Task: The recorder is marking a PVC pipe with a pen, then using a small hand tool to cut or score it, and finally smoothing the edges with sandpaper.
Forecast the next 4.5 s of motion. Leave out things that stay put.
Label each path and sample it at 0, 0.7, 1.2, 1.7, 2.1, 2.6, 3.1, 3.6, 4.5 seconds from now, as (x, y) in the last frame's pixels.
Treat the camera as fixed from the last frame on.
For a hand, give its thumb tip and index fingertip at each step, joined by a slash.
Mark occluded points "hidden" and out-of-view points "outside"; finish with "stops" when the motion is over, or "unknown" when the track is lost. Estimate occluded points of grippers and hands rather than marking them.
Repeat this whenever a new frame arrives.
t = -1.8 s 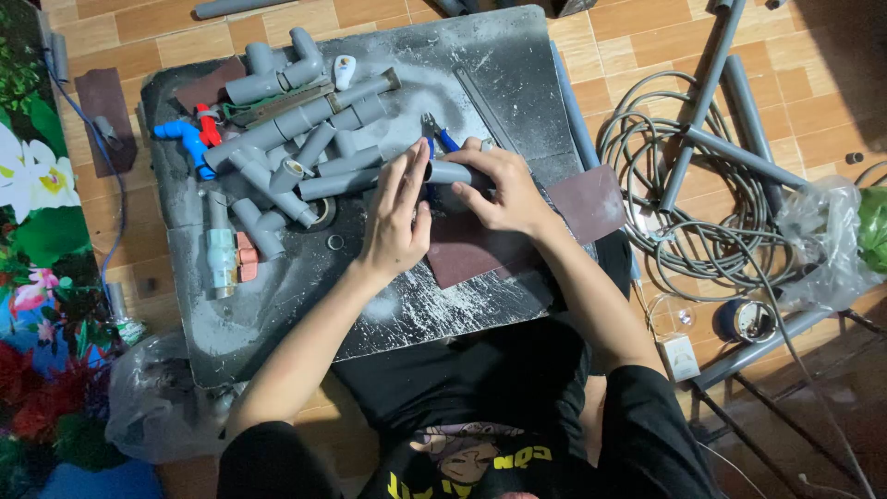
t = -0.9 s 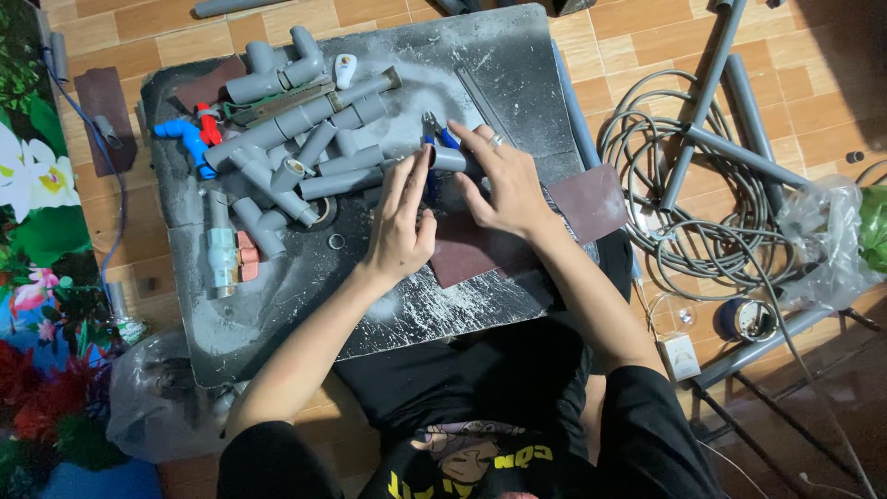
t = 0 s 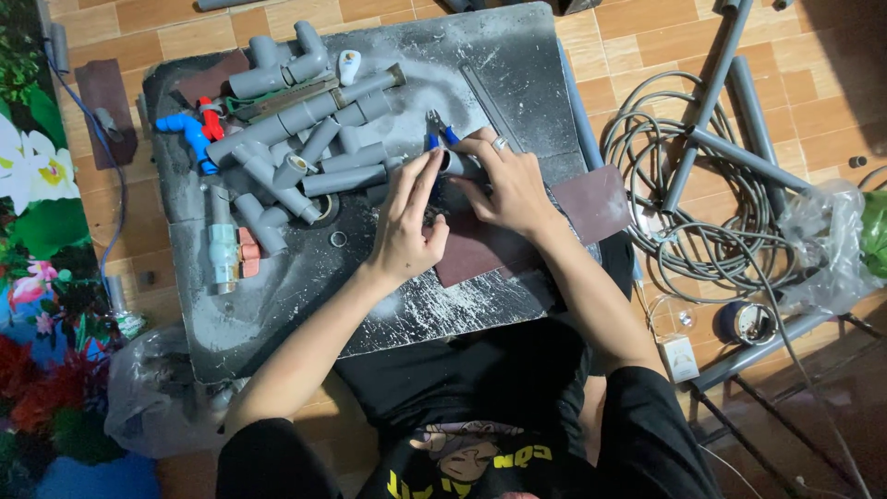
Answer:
short grey PVC pipe: (468, 166) (466, 166) (467, 166) (463, 164) (460, 163) (546, 142) (554, 205) (541, 201) (552, 225)
left hand: (434, 214)/(434, 148) (445, 214)/(433, 151) (448, 213)/(434, 152) (446, 211)/(427, 150) (445, 212)/(422, 150) (468, 218)/(460, 219) (476, 252)/(473, 221) (487, 271)/(471, 223) (468, 223)/(485, 205)
right hand: (455, 183)/(459, 145) (469, 186)/(464, 147) (466, 183)/(458, 148) (464, 185)/(457, 147) (469, 181)/(453, 142) (526, 150)/(566, 114) (521, 212)/(533, 213) (521, 190)/(526, 198) (551, 221)/(559, 197)

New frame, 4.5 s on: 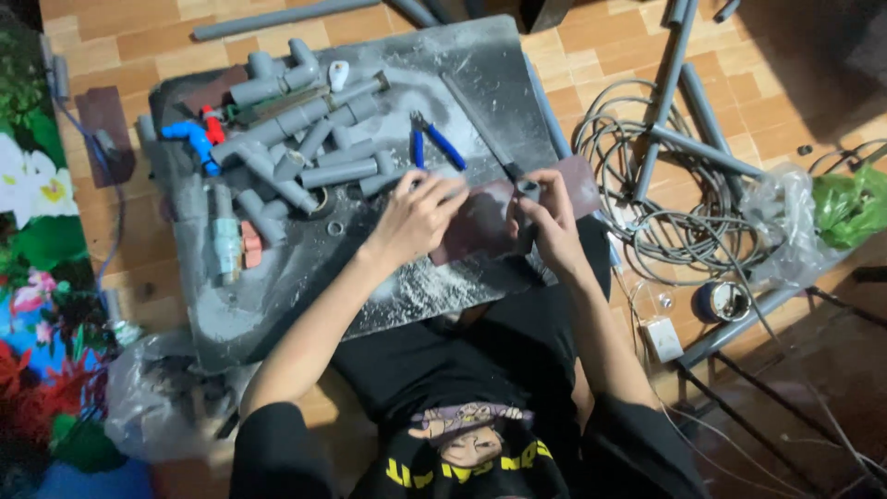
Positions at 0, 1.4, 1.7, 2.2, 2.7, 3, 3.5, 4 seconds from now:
short grey PVC pipe: (527, 208) (527, 201) (527, 202) (526, 226) (594, 215) (635, 193) (632, 201) (578, 218)
maroon sandpaper sheet: (507, 212) (513, 214) (516, 209) (512, 204) (517, 212) (522, 214) (528, 216) (507, 221)
left hand: (449, 212)/(464, 194) (486, 262)/(475, 213) (488, 258)/(478, 208) (483, 255)/(477, 200) (484, 259)/(477, 205) (485, 261)/(475, 204) (484, 256)/(480, 208) (484, 254)/(479, 211)
right hand: (525, 204)/(531, 182) (489, 186)/(508, 207) (495, 192)/(511, 210) (500, 217)/(508, 225) (568, 196)/(573, 194) (613, 181)/(609, 170) (589, 199)/(603, 178) (545, 214)/(567, 197)

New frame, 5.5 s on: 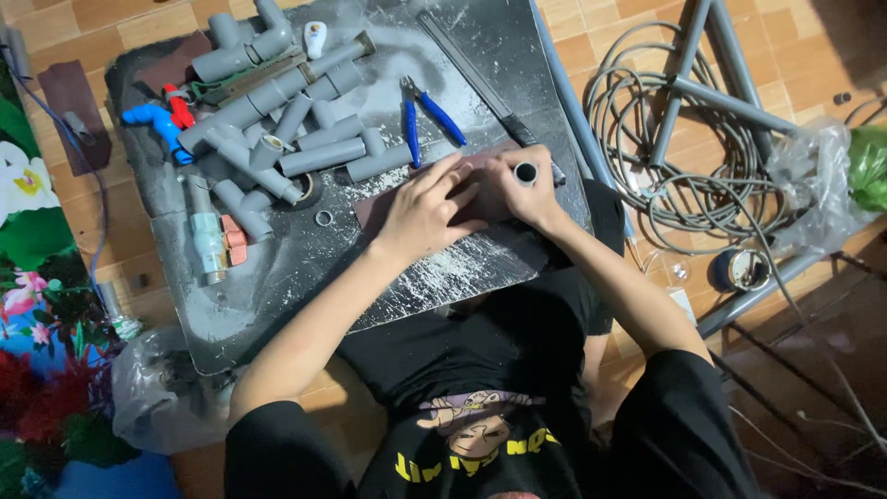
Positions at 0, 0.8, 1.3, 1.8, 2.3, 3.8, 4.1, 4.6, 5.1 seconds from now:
short grey PVC pipe: (525, 173) (524, 184) (529, 165) (535, 183) (522, 183) (527, 171) (530, 180) (510, 197) (533, 173)
right hand: (491, 161)/(511, 182) (496, 175)/(513, 193) (498, 157)/(517, 178) (504, 180)/(509, 189) (490, 176)/(503, 192) (493, 163)/(499, 181) (499, 172)/(503, 184) (479, 190)/(485, 195) (502, 165)/(512, 183)

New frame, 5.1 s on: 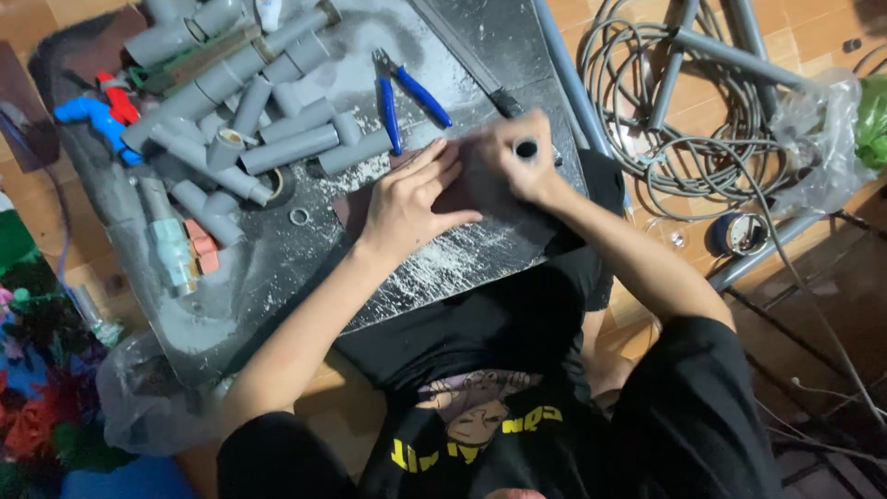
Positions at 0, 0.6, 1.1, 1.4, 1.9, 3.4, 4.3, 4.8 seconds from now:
short grey PVC pipe: (525, 150) (530, 162) (511, 174) (506, 161) (523, 167) (506, 169) (559, 143) (472, 78)
maroon sandpaper sheet: (443, 184) (443, 179) (444, 181) (441, 181) (440, 178) (440, 179) (446, 183) (430, 202)
left hand: (474, 216)/(456, 166) (476, 219)/(454, 169) (470, 221)/(456, 166) (473, 219)/(456, 162) (472, 217)/(452, 165) (474, 221)/(455, 163) (474, 223)/(457, 171) (393, 149)/(394, 121)
right hand: (491, 142)/(503, 161) (495, 162)/(515, 171) (475, 170)/(495, 185) (471, 162)/(489, 171) (492, 168)/(504, 179) (469, 167)/(484, 175) (519, 145)/(521, 159) (489, 61)/(471, 66)

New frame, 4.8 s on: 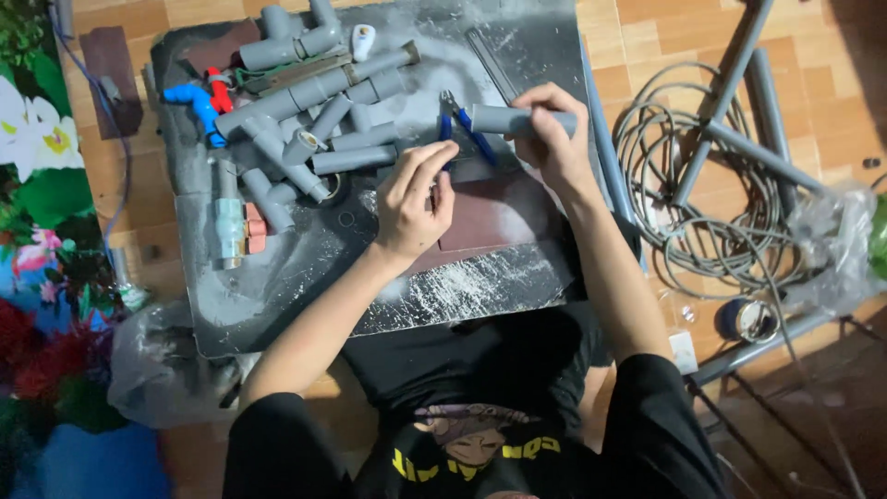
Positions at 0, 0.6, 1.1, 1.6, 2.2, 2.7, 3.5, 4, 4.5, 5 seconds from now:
short grey PVC pipe: (521, 122) (493, 146) (508, 135) (499, 151) (499, 132) (432, 154) (423, 145) (420, 141) stops
blue-handled cutters: (457, 125) (457, 125) (457, 125) (457, 125) (457, 125) (457, 125) (478, 127) (491, 136) (503, 146) (507, 138)
left hand: (442, 169)/(450, 145) (463, 182)/(453, 138) (468, 185)/(475, 153) (469, 180)/(472, 163) (447, 161)/(446, 163) (441, 164)/(420, 144) (434, 151)/(411, 119) (429, 146)/(407, 110) (428, 148)/(409, 110) (430, 141)/(412, 107)
right hand: (540, 109)/(522, 112) (485, 165)/(490, 132) (494, 143)/(515, 119) (488, 151)/(507, 134) (481, 142)/(501, 115) (471, 180)/(457, 131) (485, 158)/(480, 117) (487, 155)/(495, 113) (497, 153)/(498, 130) (480, 164)/(492, 146)

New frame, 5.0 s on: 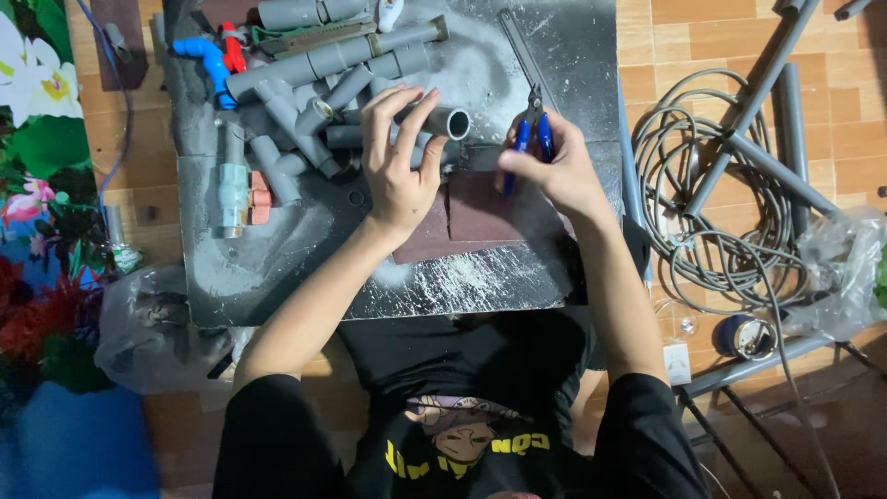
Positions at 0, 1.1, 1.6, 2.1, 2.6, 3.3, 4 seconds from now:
blue-handled cutters: (531, 133) (537, 119) (540, 128) (543, 133) (518, 141) stops
left hand: (450, 129)/(434, 91) (454, 137)/(441, 97) (455, 139)/(442, 98) (451, 136)/(441, 98) (452, 138)/(449, 98) (441, 142)/(455, 105) (453, 141)/(456, 102)
right hand: (498, 158)/(513, 141) (509, 138)/(521, 128) (496, 145)/(522, 143) (526, 138)/(536, 90) (508, 146)/(524, 89) (513, 145)/(518, 99) (517, 144)/(519, 103)

